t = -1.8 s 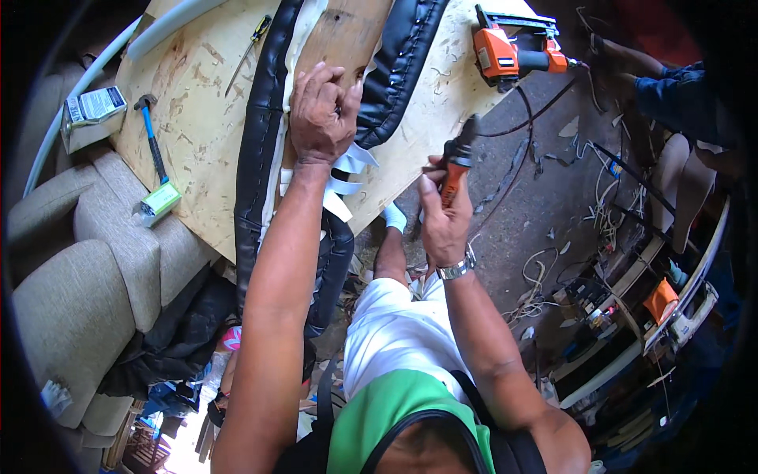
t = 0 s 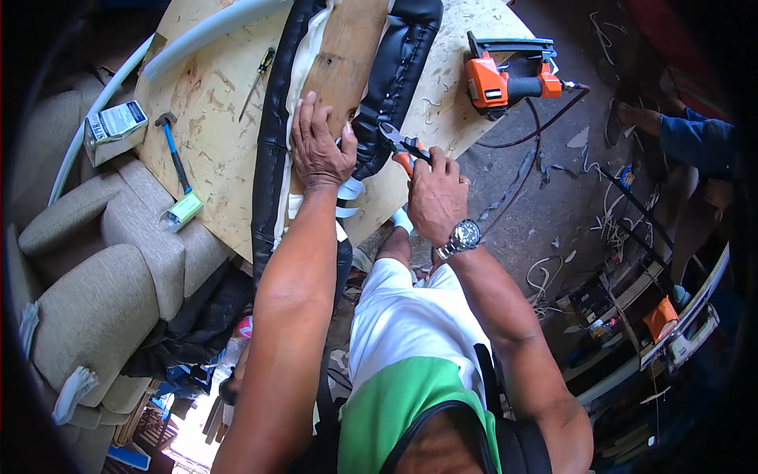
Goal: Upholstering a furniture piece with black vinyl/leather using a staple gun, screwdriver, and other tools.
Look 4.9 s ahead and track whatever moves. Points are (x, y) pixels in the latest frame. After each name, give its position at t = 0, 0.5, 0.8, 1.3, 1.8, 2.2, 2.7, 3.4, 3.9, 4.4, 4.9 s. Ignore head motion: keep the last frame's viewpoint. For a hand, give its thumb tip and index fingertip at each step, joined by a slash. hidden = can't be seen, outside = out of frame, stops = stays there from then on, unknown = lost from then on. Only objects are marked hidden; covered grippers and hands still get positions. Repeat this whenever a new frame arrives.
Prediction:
orange and black cutting pliers: (404, 148) (413, 149) (411, 136) (405, 134) (422, 119) (408, 116) (424, 107) (428, 106) (423, 86) (438, 71) (428, 59)
left hand: (343, 128)/(325, 107) (348, 122)/(331, 99) (351, 121)/(336, 98) (354, 116)/(338, 92) (355, 116)/(342, 94) (347, 115)/(331, 92) (358, 116)/(342, 93) (358, 116)/(343, 94) (360, 113)/(344, 89) (366, 113)/(352, 88) (360, 110)/(344, 84)
right hand: (415, 183)/(421, 170) (411, 173)/(417, 161) (429, 165)/(435, 146) (407, 159)/(421, 154) (437, 149)/(446, 128) (415, 148)/(429, 137) (438, 137)/(449, 114) (439, 132)/(452, 118) (437, 115)/(449, 109) (464, 101)/(471, 90) (440, 80)/(454, 78)

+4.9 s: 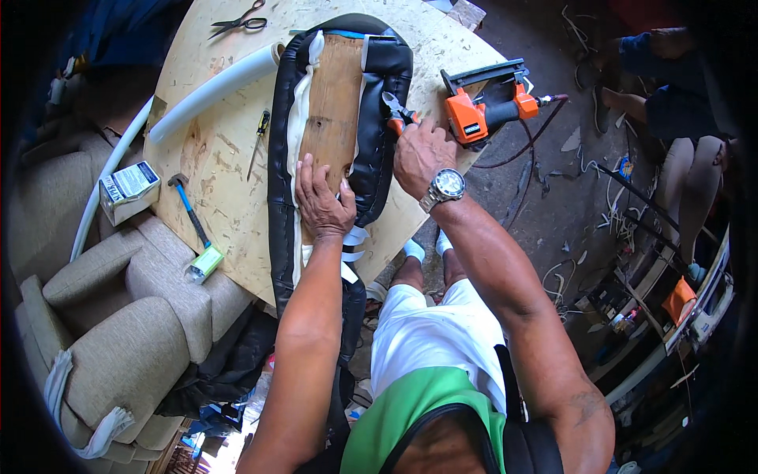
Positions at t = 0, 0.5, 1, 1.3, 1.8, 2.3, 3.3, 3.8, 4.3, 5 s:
orange and black cutting pliers: (399, 116) (413, 105) (403, 99) (424, 129) (406, 298) (296, 282) (294, 267) stops
large black-handled scissors: (239, 23) (239, 23) (239, 23) (239, 23) (239, 23) (239, 23) (239, 23) outside (523, 165) (463, 15)
strip of excess black vinyl: (368, 128) (368, 128) (368, 128) (368, 128) (368, 128) (368, 128) (368, 128) (368, 128) (368, 128) (357, 153)
left hand: (342, 183)/(325, 165) (346, 184)/(331, 166) (342, 180)/(325, 162) (346, 186)/(330, 169) (274, 293)/(277, 269) (259, 363)/(257, 355) (227, 240)/(233, 242) (236, 245)/(241, 245) (244, 272)/(238, 274) (341, 120)/(319, 111)
right hand: (403, 146)/(416, 140) (425, 138)/(432, 128) (401, 127)/(412, 123) (413, 162)/(423, 146) (395, 336)/(398, 317) (277, 341)/(277, 332) (203, 31)/(188, 33) (271, 11)/(274, 2) (500, 134)/(502, 136) (495, 39)/(468, 38)

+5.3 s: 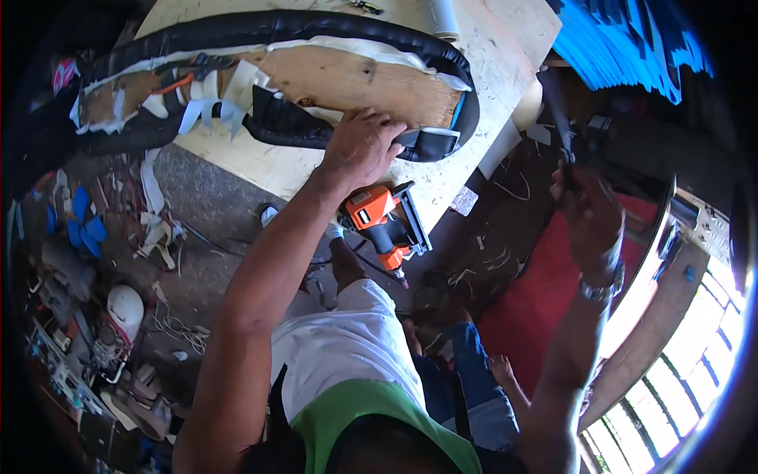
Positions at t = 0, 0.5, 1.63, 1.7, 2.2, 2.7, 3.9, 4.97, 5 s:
large black-handled scissors: (564, 136) (437, 120) (470, 154) (466, 151) (455, 153) (462, 157) (422, 165) stops
strip of excess black vinyl: (320, 124) (323, 129) (315, 126) (311, 125) (310, 127) (301, 127) (354, 126) (363, 131) (367, 130)
left hand: (398, 147)/(401, 125) (383, 154)/(390, 140) (381, 146)/(393, 145) (384, 149)/(394, 146) (404, 135)/(403, 124) (393, 146)/(393, 136) (404, 143)/(402, 136) (377, 142)/(378, 120) (376, 141)/(376, 118)
right hand: (564, 194)/(566, 168) (459, 112)/(456, 108) (515, 173)/(509, 157) (512, 171)/(506, 156) (504, 170)/(501, 161) (502, 185)/(503, 165) (452, 188)/(455, 182) (450, 193)/(451, 175) (450, 196)/(452, 176)

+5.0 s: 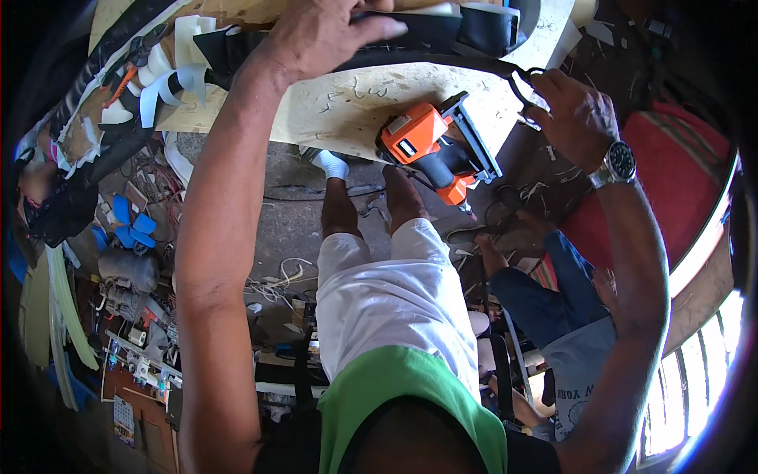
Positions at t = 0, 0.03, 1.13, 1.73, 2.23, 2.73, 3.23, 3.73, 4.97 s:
large black-handled scissors: (488, 65) (490, 67) (440, 50) (412, 53) (407, 52) (413, 52) (408, 43) (410, 43) (334, 55)
strip of excess black vinyl: (385, 30) (390, 27) (369, 37) (310, 44) (306, 41) (311, 43) (323, 33) (300, 32) (266, 52)
left hand: (398, 34)/outside (398, 35)/outside (400, 16)/(382, 21) (281, 63)/(275, 39) (275, 40)/(270, 32) (296, 47)/(288, 31) (303, 29)/(302, 21) (281, 28)/(286, 23) (223, 71)/(234, 52)
right hand: (534, 111)/(534, 81) (535, 114)/(535, 84) (486, 80)/(482, 55) (468, 81)/(458, 51) (458, 71)/(445, 40) (462, 66)/(452, 38) (455, 74)/(445, 50) (456, 60)/(446, 30) (381, 71)/(368, 43)

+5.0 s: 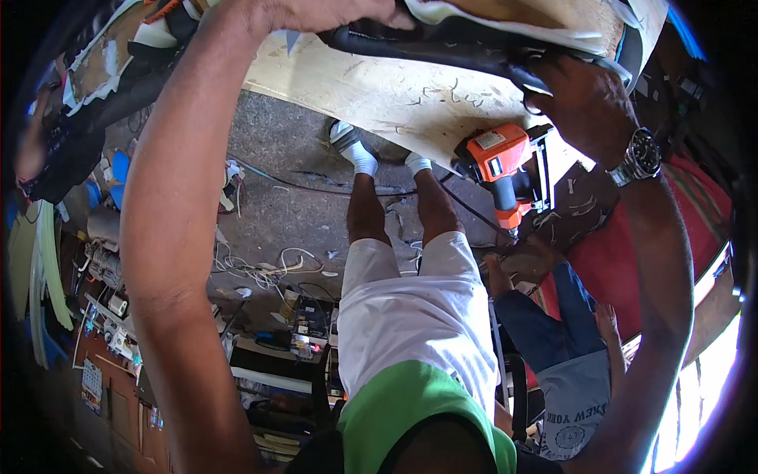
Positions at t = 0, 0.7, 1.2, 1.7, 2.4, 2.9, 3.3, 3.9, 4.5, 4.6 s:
large black-handled scissors: (495, 63) (489, 56) (463, 52) (465, 76) (424, 94) (437, 97) (429, 78) (421, 84) (420, 105) (427, 108)
strip of excess black vinyl: (462, 28) (464, 14) (440, 17) (514, 4) outside (431, 31) (383, 19) (371, 19) outside outside
left hand: (392, 21)/(409, 5) (401, 12)/outside (401, 15)/outside outside outside (364, 19)/outside outside/(385, 2) (368, 9)/(385, 4) outside outside
right hand: (541, 101)/(537, 69) (534, 107)/(528, 72) (512, 90)/(504, 58) (500, 142)/(508, 113) (436, 162)/(458, 124) (461, 162)/(476, 137) (468, 150)/(475, 123) (440, 143)/(453, 115) (421, 183)/(437, 156) (423, 181)/(442, 151)

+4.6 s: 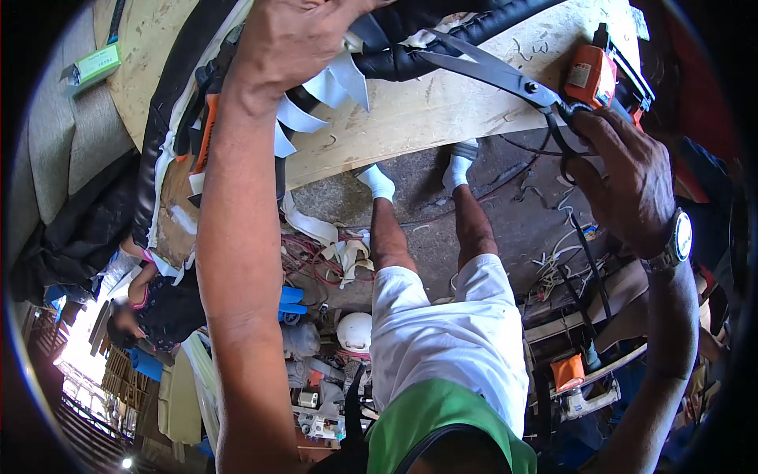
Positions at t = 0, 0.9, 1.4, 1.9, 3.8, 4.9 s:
large black-handled scissors: (529, 88) (493, 65) (467, 57) (451, 65) (541, 216) (559, 210)
strip of excess black vinyl: (409, 14) (449, 27) (435, 21) (408, 23) (354, 242) hidden
left hand: outside (337, 38)/(361, 12) (323, 39)/(345, 18) (327, 25)/(359, 6) (299, 345)/(298, 332) (437, 235)/(430, 220)
right hand: (572, 156)/(572, 119) (551, 101)/(539, 65) (529, 102)/(517, 61) (515, 116)/(506, 82) (553, 272)/(559, 249) (557, 246)/(557, 232)

